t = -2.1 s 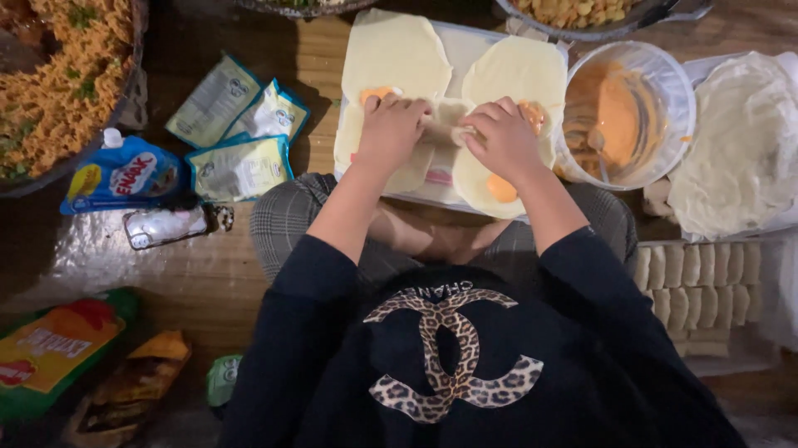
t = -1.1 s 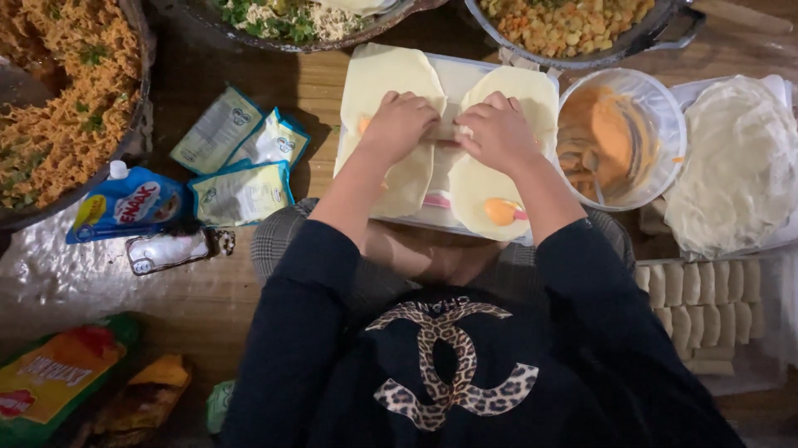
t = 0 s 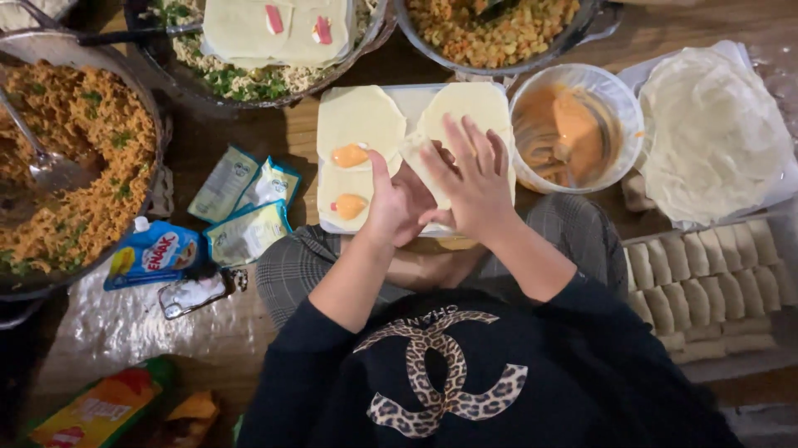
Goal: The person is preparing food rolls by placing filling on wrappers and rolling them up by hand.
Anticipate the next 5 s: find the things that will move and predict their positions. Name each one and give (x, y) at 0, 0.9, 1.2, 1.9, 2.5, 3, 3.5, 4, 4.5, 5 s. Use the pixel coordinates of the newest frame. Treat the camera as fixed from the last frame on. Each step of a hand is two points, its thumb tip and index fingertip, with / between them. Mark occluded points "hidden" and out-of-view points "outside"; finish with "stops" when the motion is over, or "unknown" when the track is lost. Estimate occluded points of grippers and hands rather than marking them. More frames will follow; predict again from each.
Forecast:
pale wrapper roll with filling: (421, 162) (676, 235) (749, 335) hidden hidden hidden hidden hidden hidden hidden
pale wrapper with orange sauce filling: (362, 129) (362, 129) (362, 129) (362, 129) (358, 122) (352, 118) (347, 116) (347, 111) (364, 115) (350, 113)
left hand: (367, 149)/(445, 135) (560, 241)/(559, 244) (520, 231)/(528, 236) (335, 102)/(340, 94) (321, 155)/(318, 152) (316, 159)/(311, 151) (308, 136)/(309, 135) (305, 137)/(307, 138) (330, 134)/(322, 136) (333, 142)/(331, 132)
right hand: (418, 230)/(421, 145) (691, 244)/(681, 237) (755, 333)/(751, 330) (743, 269)/(713, 247) (357, 165)/(356, 159) (357, 133)/(358, 129) (343, 123)/(337, 121) (317, 135)/(311, 136) (391, 135)/(390, 130) (341, 125)/(339, 123)

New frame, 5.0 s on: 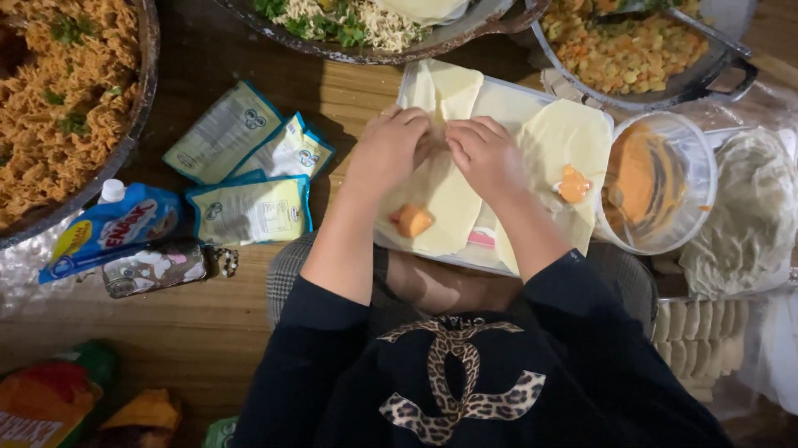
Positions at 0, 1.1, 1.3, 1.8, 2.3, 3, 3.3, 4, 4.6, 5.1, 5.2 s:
pale wrapper with orange sauce filling: (440, 107) (445, 107) (446, 105) (444, 100) (454, 86) (451, 117) (451, 114) (454, 112) (457, 97) (475, 146) (478, 139)
left hand: (425, 149)/(424, 133) (425, 131)/(425, 116) (426, 122)/(427, 102) (429, 123)/(430, 96) (430, 98)/(443, 75) (432, 116)/(431, 102) (433, 118)/(445, 108) (436, 116)/(438, 98) (438, 112)/(444, 85) (450, 109)/(503, 129) (443, 100)/(507, 119)
right hand: (451, 136)/(449, 133) (452, 137)/(457, 116) (454, 127)/(456, 109) (455, 125)/(452, 106) (473, 100)/(469, 81) (478, 119)/(473, 111) (472, 125)/(466, 111) (477, 119)/(478, 110) (470, 120)/(474, 85) (481, 119)/(490, 100) (495, 122)/(499, 84)

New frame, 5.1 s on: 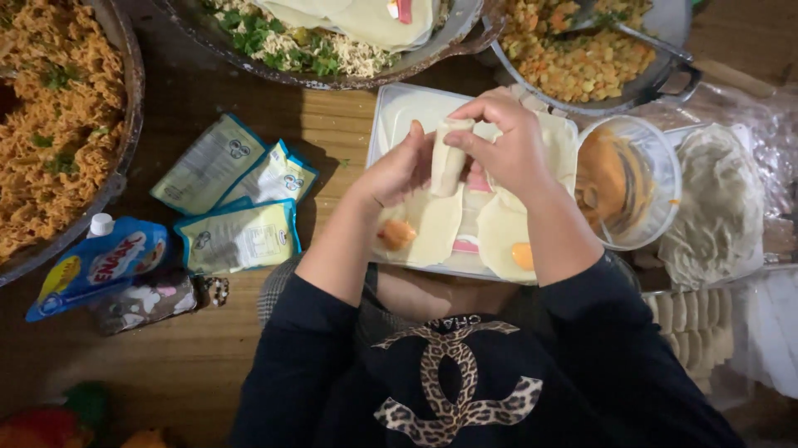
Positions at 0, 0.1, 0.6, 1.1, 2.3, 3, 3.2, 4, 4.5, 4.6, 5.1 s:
pale wrapper with orange sauce filling: (449, 157) (451, 151) (447, 145) (568, 268) (629, 393) hidden hidden hidden hidden hidden hidden
pale wrapper with orange sauce filling: (421, 229) (421, 229) (421, 229) (421, 229) (421, 229) (421, 229) (410, 203) stops
left hand: (419, 123)/(472, 139) (413, 116)/(475, 130) (396, 124)/(467, 110) (499, 220)/(590, 231) (565, 329)/(548, 305) (357, 234)/(353, 228) (368, 256)/(368, 247) (367, 230)/(366, 231) (378, 246)/(374, 239) (377, 245)/(371, 243) (371, 237)/(369, 235)
right hand: (450, 131)/(456, 113) (461, 132)/(461, 98) (427, 212)/(451, 122) (573, 315)/(571, 277) (627, 410)/(624, 401) (530, 270)/(535, 256) (423, 272)/(420, 263) (426, 216)/(429, 214) (424, 242)/(424, 233) (424, 240)/(425, 235) (423, 242)/(427, 239)

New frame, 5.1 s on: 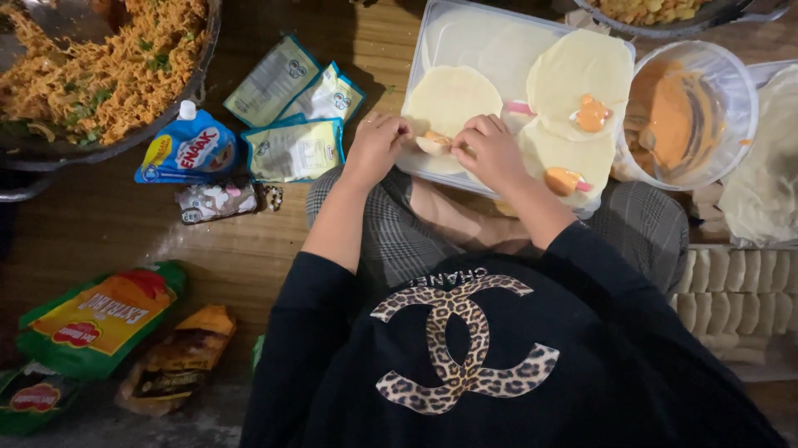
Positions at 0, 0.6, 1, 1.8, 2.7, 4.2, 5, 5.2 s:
pale wrapper with orange sauce filling: (450, 111) (451, 109) (453, 105) (445, 106) (454, 105) (455, 102) (454, 94) (458, 85)
left hand: (408, 139)/(406, 135) (412, 131)/(409, 131) (416, 124)/(412, 122) (403, 127)/(403, 119) (429, 153)/(436, 126) (432, 123)/(429, 106) (434, 94)/(434, 88) (441, 78)/(448, 71)
right hand: (456, 148)/(460, 145) (466, 135)/(469, 130) (439, 139)/(431, 133) (466, 138)/(454, 111) (454, 132)/(456, 128) (460, 137)/(464, 119) (478, 109)/(479, 97) (484, 90)/(480, 83)

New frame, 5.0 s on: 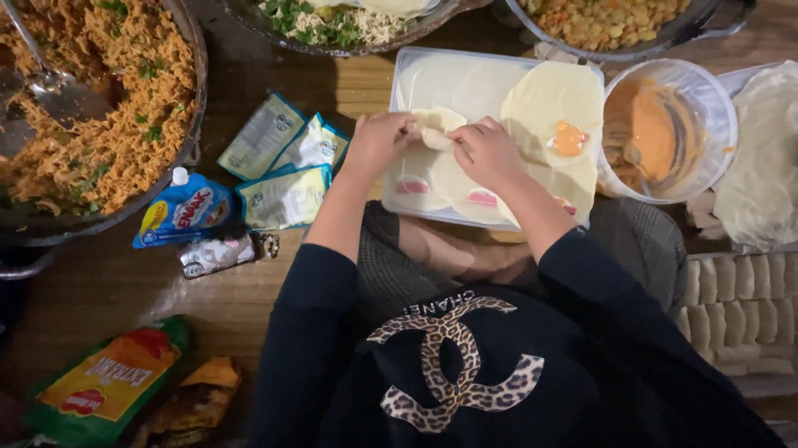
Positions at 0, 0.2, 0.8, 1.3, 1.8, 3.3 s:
pale wrapper with orange sauce filling: (434, 132) (437, 123) (439, 117) (448, 100) (497, 154) outside
left hand: (410, 138)/(411, 131) (416, 122)/(422, 114) (413, 119)/(422, 108) (423, 106)/(430, 93) (466, 131)/(487, 141) outside/(758, 314)
right hand: (454, 148)/(453, 137) (457, 130)/(453, 124) (455, 129)/(456, 117) (458, 117)/(458, 98) (505, 133)/(508, 109) outside

